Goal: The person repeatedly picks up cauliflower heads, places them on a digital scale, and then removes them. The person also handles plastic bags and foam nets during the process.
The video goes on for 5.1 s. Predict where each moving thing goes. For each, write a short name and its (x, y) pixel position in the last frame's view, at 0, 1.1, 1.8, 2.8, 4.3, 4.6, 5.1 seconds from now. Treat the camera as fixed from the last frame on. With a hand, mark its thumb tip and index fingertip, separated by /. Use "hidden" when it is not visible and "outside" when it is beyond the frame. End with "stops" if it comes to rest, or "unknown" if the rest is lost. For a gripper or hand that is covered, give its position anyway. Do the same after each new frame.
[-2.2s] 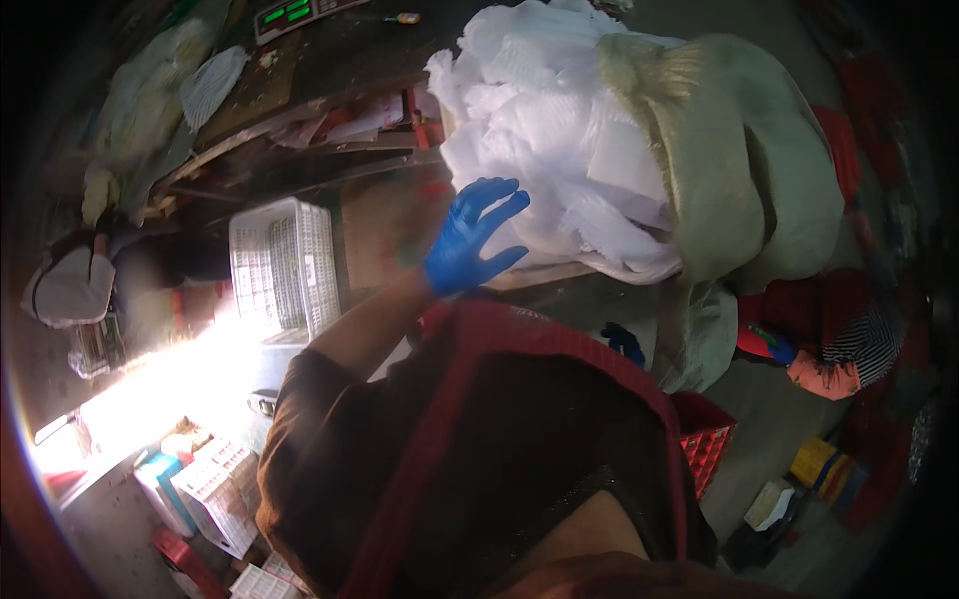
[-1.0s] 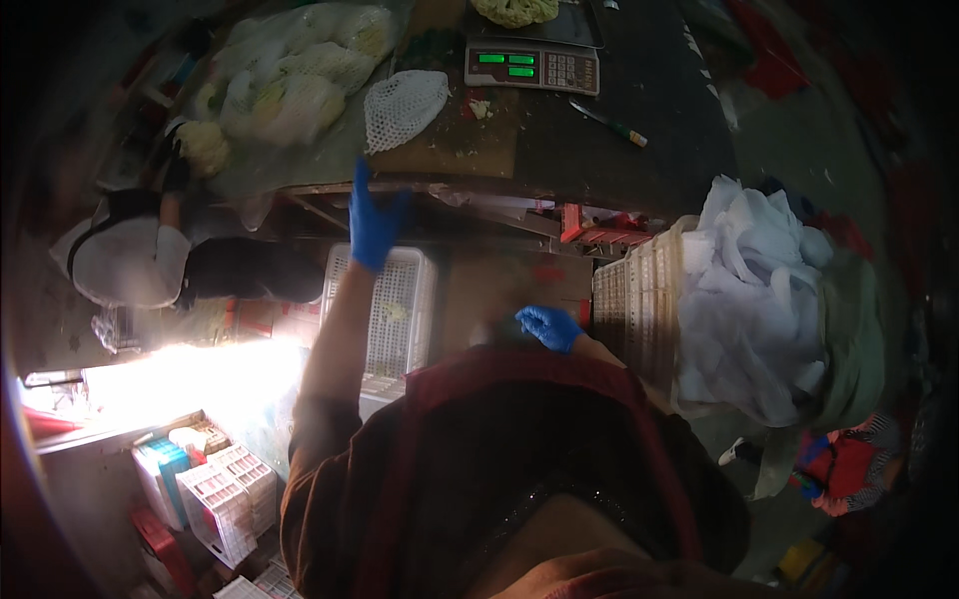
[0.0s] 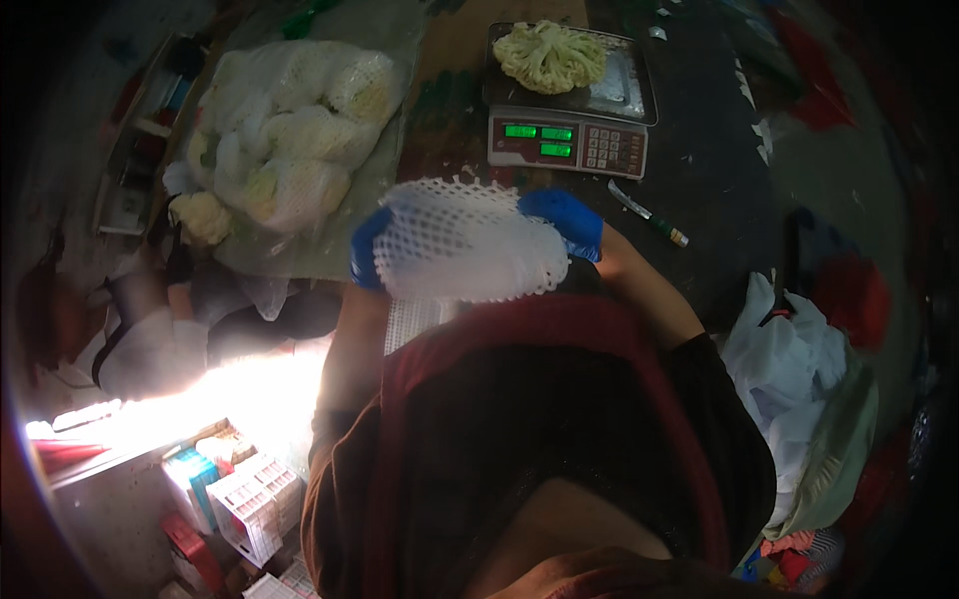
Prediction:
white foam net sleeve: (469, 243) (539, 90) (513, 69) (557, 65) (545, 53) (545, 71) (555, 79)
small cauliflower head: (550, 55) (550, 55) (550, 55) (550, 55) (550, 55) (547, 68) (555, 74)
left hand: (377, 208)/(407, 194) (464, 121)/(465, 101) (484, 68)/(477, 44) (500, 66)/(511, 55) (493, 55)/(489, 56) (494, 47)/(502, 60) (506, 45)/(503, 64)
right hand: (530, 194)/(511, 195) (606, 130)/(614, 101) (565, 111)/(567, 86) (551, 66)/(544, 37) (588, 49)/(594, 38) (587, 54)/(586, 61) (620, 59)/(613, 63)

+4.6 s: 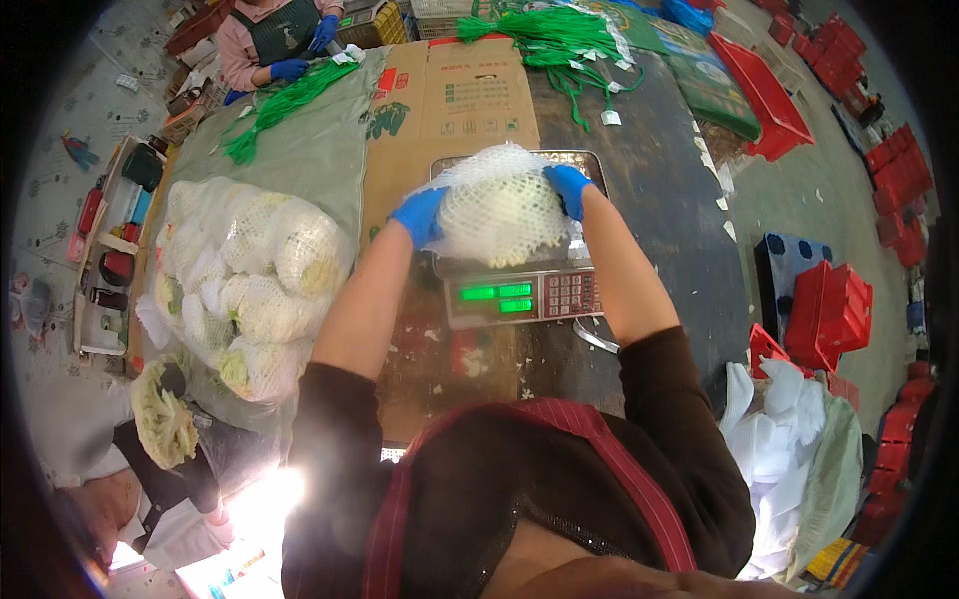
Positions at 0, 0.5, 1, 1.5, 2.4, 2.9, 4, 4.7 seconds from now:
white foam net sleeve: (498, 202) (509, 218) (510, 272) (551, 335) (665, 230) stops
small cauliflower head: (499, 210) (504, 215) (514, 271) (540, 350) (659, 229) stops
large cauliflower head: (163, 412) (163, 412) (163, 412) (163, 412) (163, 412) (163, 412) (334, 403) (336, 385)
curved knife with green handle: (596, 338) (596, 338) (596, 338) (596, 338) (596, 338) (596, 338) (596, 336) (636, 267)
digital scale with steel tray: (521, 252) (521, 252) (521, 252) (521, 252) (521, 252) (521, 252) (521, 252) (523, 232)
small cauliflower scrap: (474, 361) (474, 361) hidden hidden (476, 366) (368, 447) hidden hidden
left hand: (441, 183)/(451, 196) (452, 189)/(452, 208) (451, 243)/(467, 236) (442, 317)/(479, 314) (481, 363)/(474, 342) (381, 435)/(371, 433) (315, 390)/(304, 372) (439, 254)/(449, 256)
right hand: (539, 173)/(539, 177) (575, 176)/(568, 180) (567, 234)/(564, 211) (587, 320)/(560, 306) (678, 266)/(689, 258) (538, 390)/(534, 380) (607, 311)/(607, 300) (628, 266)/(623, 257)

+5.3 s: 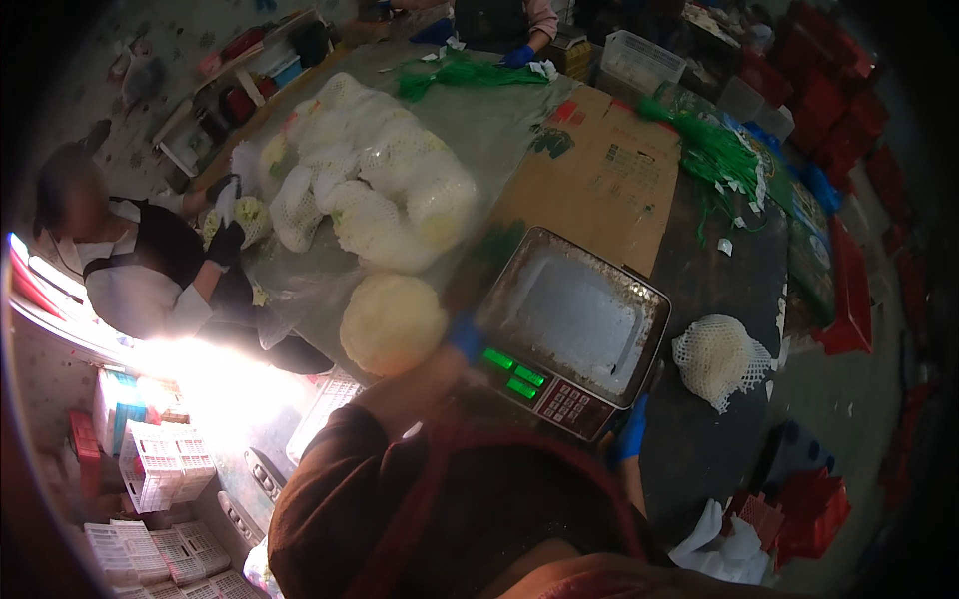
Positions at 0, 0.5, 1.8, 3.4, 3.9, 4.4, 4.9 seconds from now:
large cauliflower head: (393, 323) (393, 323) (413, 307) hidden hidden hidden (441, 338)
curved knife with green handle: (614, 430) (642, 410) (610, 436) (422, 398) (411, 370) (482, 335) (489, 384)
left hand: (476, 309)/(486, 310) (357, 306)/(353, 290) (378, 358)/(353, 300) unknown
right hand: (638, 397)/(620, 393) (641, 413)/(647, 397) (465, 339)/(489, 297) (464, 403)/(463, 387) (444, 371)/(453, 358) (498, 340)/(503, 328) (507, 341)/(489, 343)

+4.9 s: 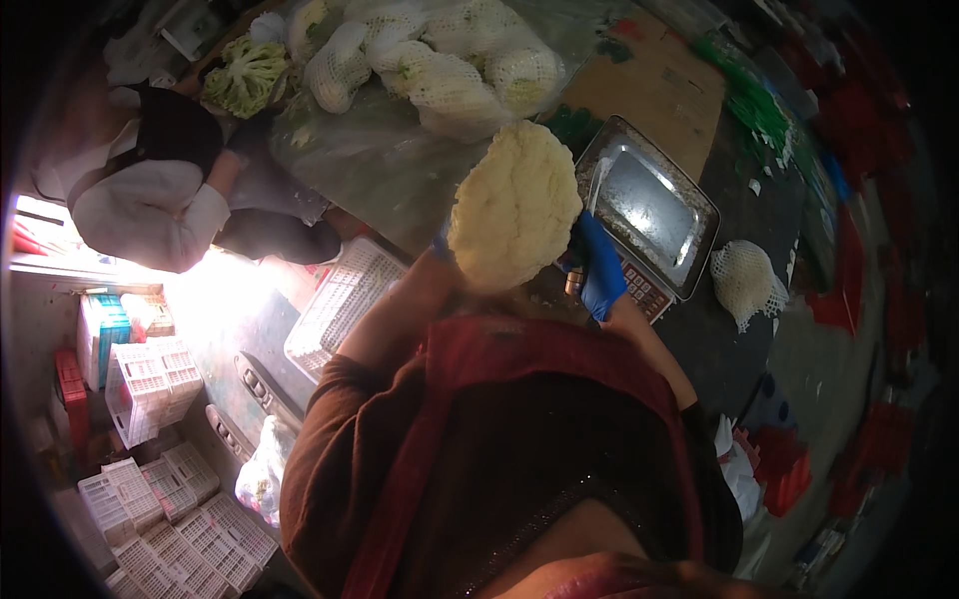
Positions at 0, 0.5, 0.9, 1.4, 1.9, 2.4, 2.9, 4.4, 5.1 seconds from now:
large cauliflower head: (512, 207) (501, 189) (489, 196) (487, 165) (490, 205) (488, 233) (503, 244) (521, 192) (480, 213)
curved knife with green handle: (578, 255) (606, 231) (600, 220) (592, 206) (583, 205) (573, 204) (561, 202) hidden (609, 183)
right hand: (589, 215)/(565, 217) (611, 236)/(599, 228) (587, 201)/(584, 186) (592, 206)/(566, 205) (574, 207)/(569, 193) (561, 209)/(564, 201) (563, 202)/(571, 196) (578, 200)/(553, 185) (584, 188)/(582, 161)

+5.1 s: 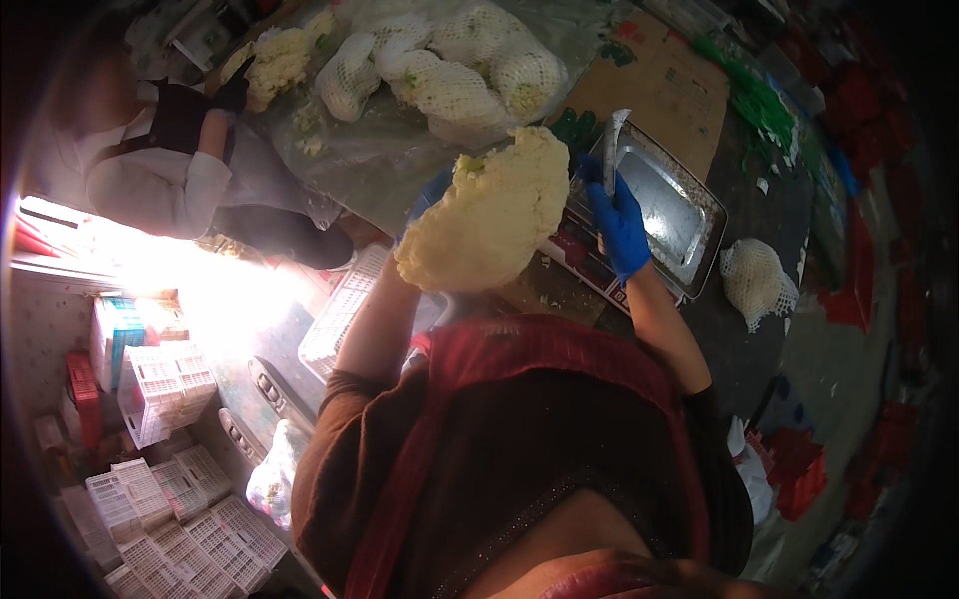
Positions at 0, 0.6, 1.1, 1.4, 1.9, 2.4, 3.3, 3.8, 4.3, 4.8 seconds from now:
large cauliflower head: (487, 214) (479, 203) (523, 214) (526, 211) (498, 207) (648, 184) (665, 172) stops
curved knife with green handle: (610, 180) (547, 236) (638, 209) (647, 186) (659, 205) (682, 304) (649, 314) (661, 300) (686, 186) (693, 184)
left hand: (463, 191)/(478, 172) (443, 172)/(461, 148) (500, 223)/(515, 173) (491, 220)/(534, 181) (470, 212)/(517, 185) (636, 166)/(675, 156) (506, 94)/(513, 86) (574, 166)/(581, 157) (674, 179)/(666, 141) (668, 179)/(663, 149)
right hand: (587, 187)/(585, 161) (582, 247)/(573, 230) (644, 222)/(629, 222) (646, 205)/(642, 197) (659, 213)/(642, 226) (686, 286)/(681, 280) (653, 308)/(634, 291) (662, 303)/(645, 294) (687, 197)/(677, 209) (690, 201)/(685, 211)

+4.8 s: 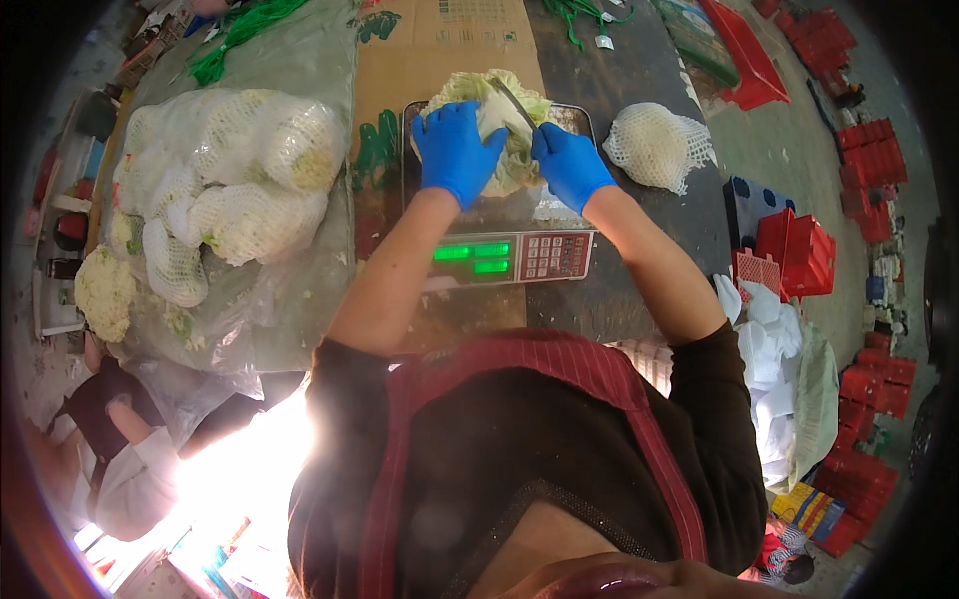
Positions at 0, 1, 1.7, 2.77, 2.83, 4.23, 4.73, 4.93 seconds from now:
large cauliflower head: (485, 130) (490, 130) (493, 129) (484, 139) (486, 139) (503, 123) stops
curved knife with green handle: (527, 120) (520, 130) (563, 125) hidden hidden (604, 260) hidden hidden
cauliflower chunk: hidden hidden hidden hidden hidden (336, 294) (359, 304) (359, 304)
left hand: (499, 131)/(473, 104) (500, 130)/(475, 103) (504, 134)/(475, 104) (496, 144)/(471, 122) (489, 143)/(462, 121) (327, 269)/(299, 256) (486, 101)/(498, 85) (484, 109)/(494, 92)
right hand: (535, 142)/(537, 151) (531, 179)/(541, 176) (557, 139)/(552, 149) (501, 131)/(506, 102) (504, 131)/(508, 100) (610, 227)/(614, 212) (512, 133)/(518, 101) (518, 134)/(519, 102)

